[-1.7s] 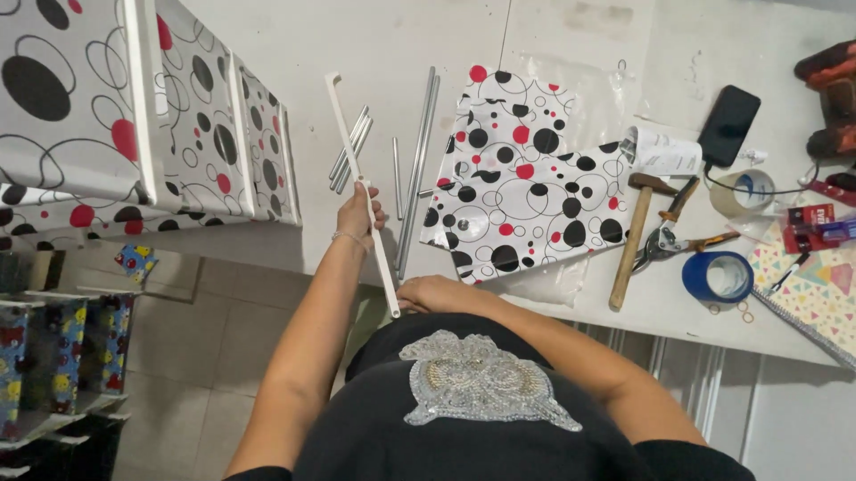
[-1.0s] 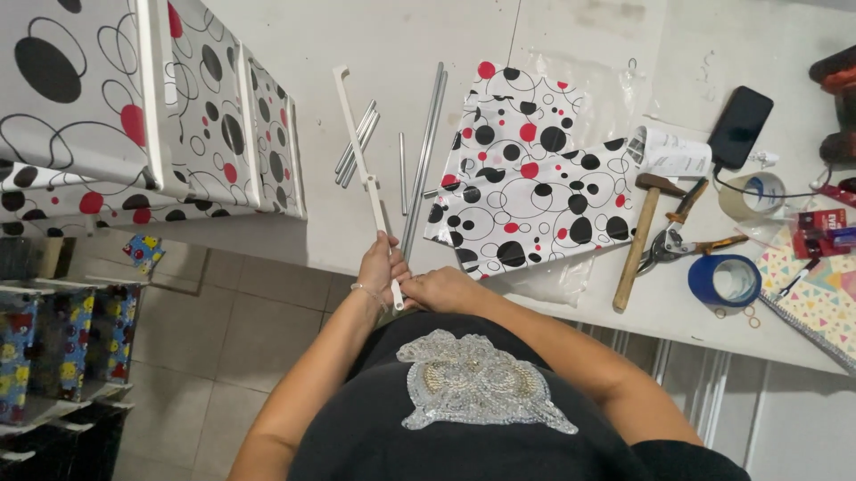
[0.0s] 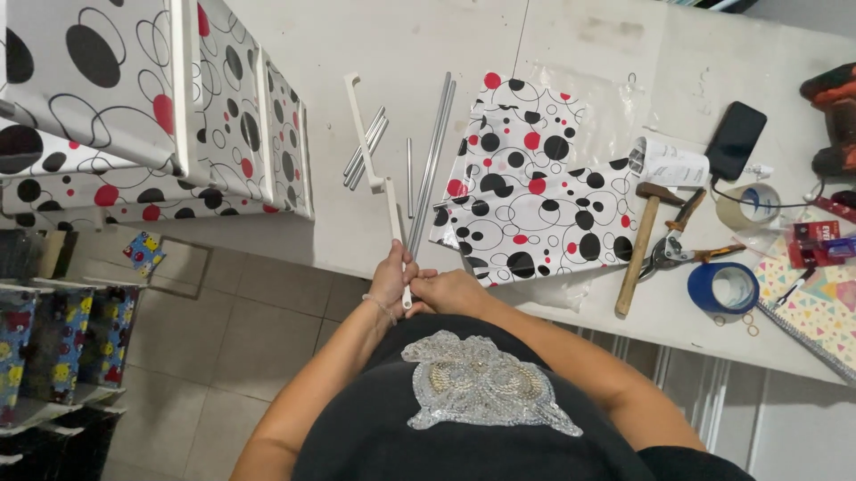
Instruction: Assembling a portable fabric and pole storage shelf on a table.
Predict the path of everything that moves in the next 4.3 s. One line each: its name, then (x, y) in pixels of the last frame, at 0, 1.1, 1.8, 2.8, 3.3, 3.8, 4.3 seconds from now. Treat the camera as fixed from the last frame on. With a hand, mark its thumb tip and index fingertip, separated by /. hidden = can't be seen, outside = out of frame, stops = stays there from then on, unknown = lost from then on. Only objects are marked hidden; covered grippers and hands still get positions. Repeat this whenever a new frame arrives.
white plastic connector bar: (397, 240) (359, 139) (342, 114) (333, 131) stops
large polka-dot fabric sheet: (548, 224) (548, 224) (558, 215) (606, 187) (552, 105) (499, 55) (473, 21)
pair of long metal rods: hidden hidden (447, 295) (423, 243) (439, 249) (456, 255) (474, 260)
left hand: (393, 240)/(410, 259) (372, 185)/(359, 181) (339, 150)/(333, 147) (520, 206)/(518, 185) (479, 185)/(501, 169) (477, 126)/(476, 126) (469, 90)/(487, 101)
right hand: (409, 313)/(420, 293) (429, 296)/(423, 285) (547, 280)/(569, 277) (531, 213)/(537, 191) (574, 170)/(596, 156) (526, 179)/(540, 165) (474, 205)/(496, 174)

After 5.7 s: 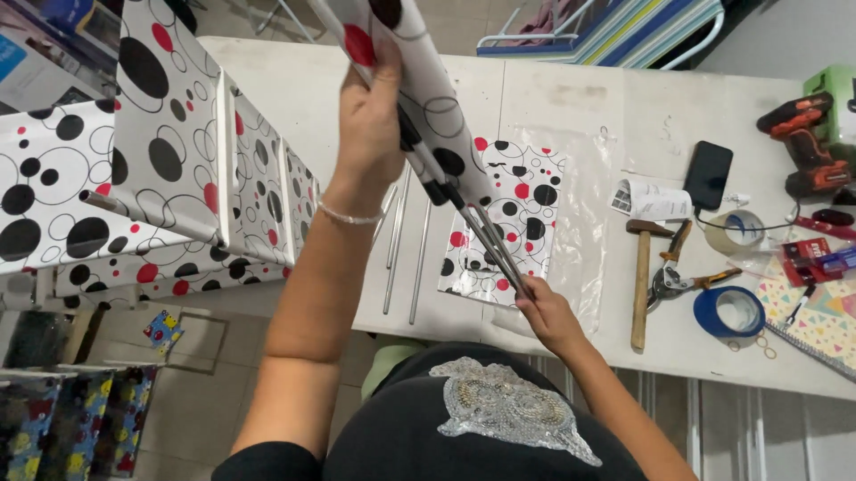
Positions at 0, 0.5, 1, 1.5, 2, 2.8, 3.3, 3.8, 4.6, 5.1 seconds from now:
large polka-dot fabric sheet: (408, 80) (350, 109) (359, 191) (436, 202) (483, 219) (662, 235) (619, 212) (511, 217) (501, 225) (501, 225)
pair of long metal rods: (492, 243) (513, 228) (424, 222) (402, 203) stops
single long metal rod: hidden hidden hidden (454, 195) (440, 227) stops
small polka-dot fabric panel: (515, 220) (515, 220) (515, 220) (515, 220) (515, 220) (515, 220) (496, 215) (448, 152) (538, 123) (503, 223)
left hand: (393, 46)/(410, 43) (356, 111)/(355, 92) (369, 212)/(365, 197) (427, 203)/(430, 227) (496, 221)/(486, 236) (480, 295)/(484, 287) (474, 259)/(473, 237) (424, 212)/(412, 195) (512, 200)/(511, 177) (472, 284)/(477, 267)
right hand: (519, 300)/(514, 288) (507, 293)/(505, 294) (413, 258)/(420, 264) (458, 234)/(454, 221) (493, 254)/(514, 221) (661, 265)/(645, 265) (613, 221)/(609, 219) (462, 213)/(473, 213) (535, 268)/(544, 243) (530, 265)/(539, 249)

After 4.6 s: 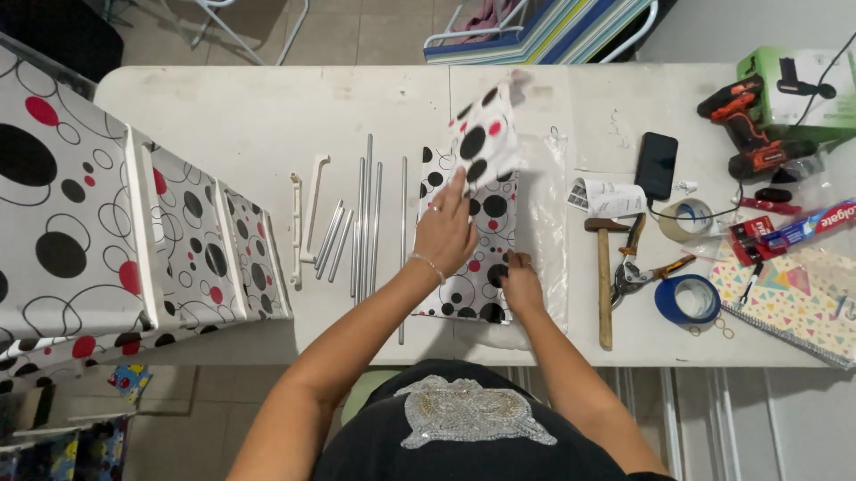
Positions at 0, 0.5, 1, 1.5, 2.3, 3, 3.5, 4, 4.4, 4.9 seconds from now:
small polka-dot fabric panel: (484, 144) (466, 236) (475, 237) (545, 245) stops
short metal rod: (15, 330) (15, 330) (15, 330) (15, 330) (15, 330) (15, 330) (12, 331) outside (22, 344) outside
left hand: (469, 222)/(465, 198) (442, 301)/(445, 282) (448, 316)/(466, 293) (419, 316)/(439, 298) (331, 340)/(307, 306) (203, 336)/(202, 312) (198, 308)/(218, 303) (159, 344)/(154, 354) (188, 364)/(191, 352) (215, 322)/(221, 322)
right hand: (503, 277)/(509, 250) (498, 275)/(505, 257) (515, 256)/(519, 239) (567, 276)/(575, 264) (390, 257)/(389, 243) (206, 306)/(205, 293) (197, 308)/(198, 306) (191, 314)/(191, 301) (197, 327)/(211, 313) (197, 315)/(211, 293)

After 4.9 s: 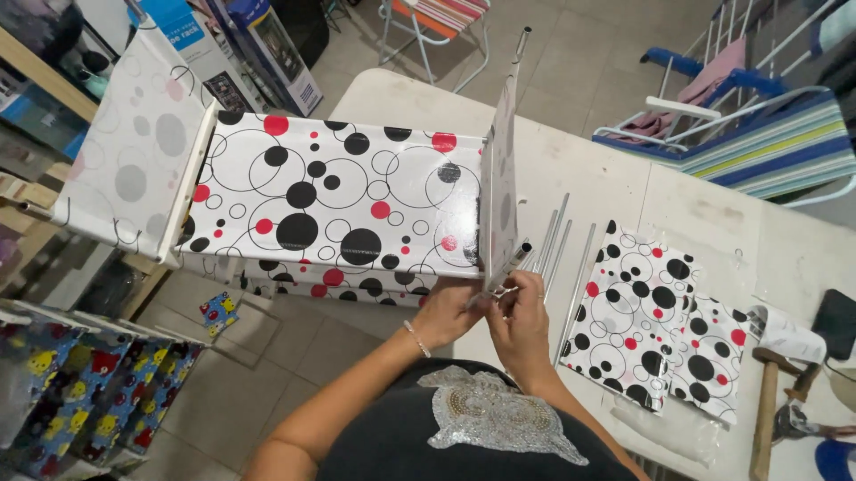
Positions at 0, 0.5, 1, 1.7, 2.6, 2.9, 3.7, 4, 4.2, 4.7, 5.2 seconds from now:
polka-dot fabric side panel: (503, 174) (503, 174) (505, 177) (510, 182) (476, 170) (477, 161) (498, 124) (535, 148) (558, 143) (561, 158) (548, 162)
short metal rod: (514, 265) (523, 268) (513, 264) (516, 266) (414, 221) (398, 222) (408, 147) (463, 174) (508, 193) (514, 185) (496, 177)
short metal rod: (520, 48) (520, 48) (520, 48) (520, 48) hidden hidden hidden (536, 112) (537, 116) (529, 133) (527, 127)
polka-dot fabric shelf unit: (337, 203) (337, 203) (337, 203) (337, 203) (337, 203) (337, 203) (351, 172) (350, 168) (359, 166) (358, 175) (354, 180)
left hand: (492, 307)/(487, 308) (502, 316)/(499, 299) (504, 312)/(494, 302) (512, 306)/(505, 291) (473, 264)/(454, 286) (442, 232)/(444, 246) (456, 181)/(445, 192) (498, 204)/(483, 202) (522, 232)/(513, 210) (527, 230)/(522, 239) (517, 222)/(513, 237)
right hand: (490, 296)/(507, 282) (485, 294)/(505, 316) (481, 287)/(512, 309) (493, 282)/(516, 308) (457, 274)/(486, 274) (515, 143)/(503, 129) (521, 116)/(511, 110) (532, 114)/(519, 113) (538, 112)/(525, 110) (536, 123)/(520, 119) (527, 124)/(514, 127)

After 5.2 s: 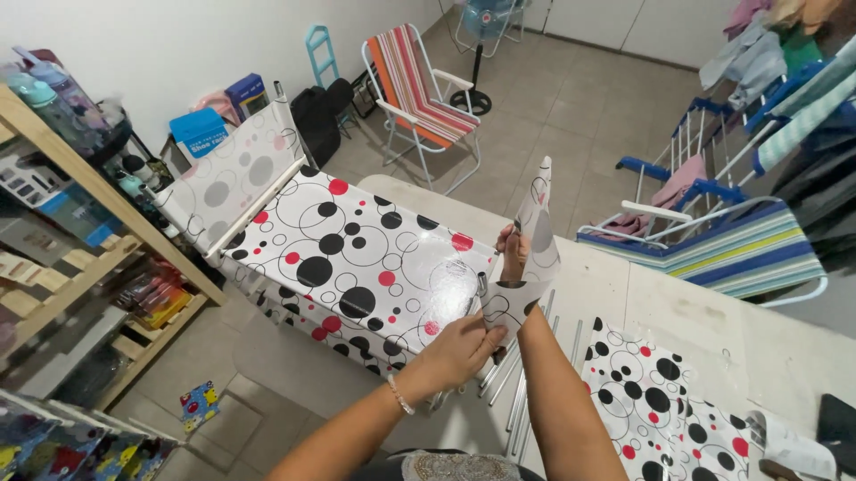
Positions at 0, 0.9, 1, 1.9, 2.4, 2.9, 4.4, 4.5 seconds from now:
polka-dot fabric side panel: (532, 267) (551, 196) (548, 195) (567, 387) (530, 477) (576, 403) (524, 393) (527, 394)
short metal rod: (481, 294) (514, 177) (515, 175) (572, 321) (552, 405) (538, 341) hidden hidden
short metal rod: (514, 234) (520, 216) (520, 216) (534, 344) (546, 450) (537, 371) hidden hidden
left hand: (505, 325)/(502, 338) (532, 193)/(527, 233) (536, 190)/(532, 233) (548, 362)/(548, 380) (495, 449)/(505, 456) (547, 399)/(562, 401) (512, 351)/(524, 356) (516, 350)/(528, 354)
right hand: (514, 229)/(502, 231) (508, 236)/(489, 239) (509, 238)/(493, 234) (678, 319)/(636, 298) (573, 425)/(567, 398) outside/(691, 441) (497, 393)/(489, 401) (518, 396)/(502, 398)

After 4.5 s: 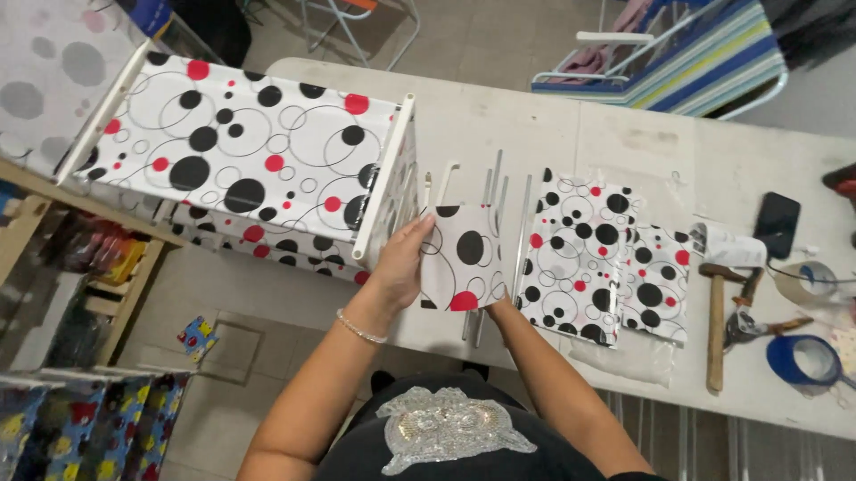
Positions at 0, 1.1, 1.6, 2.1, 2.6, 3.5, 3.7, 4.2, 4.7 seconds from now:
polka-dot fabric side panel: (461, 257) (665, 298) (674, 270) hidden hidden hidden hidden hidden hidden
left hand: (434, 214)/(451, 216) (532, 311)/(532, 304) (444, 289)/(453, 282) (89, 237)/(52, 218) (102, 204)/(114, 206) (163, 214)/(150, 202) (166, 214)/(152, 201) (176, 217)/(167, 201) (178, 218)/(173, 205)
right hand: (470, 262)/(457, 267) (702, 273)/(702, 277) (598, 161)/(593, 148) (266, 228)/(278, 207) (95, 211)/(111, 212) (133, 212)/(159, 222) (138, 211)/(164, 222) (127, 208)/(156, 221) (138, 212)/(163, 225)

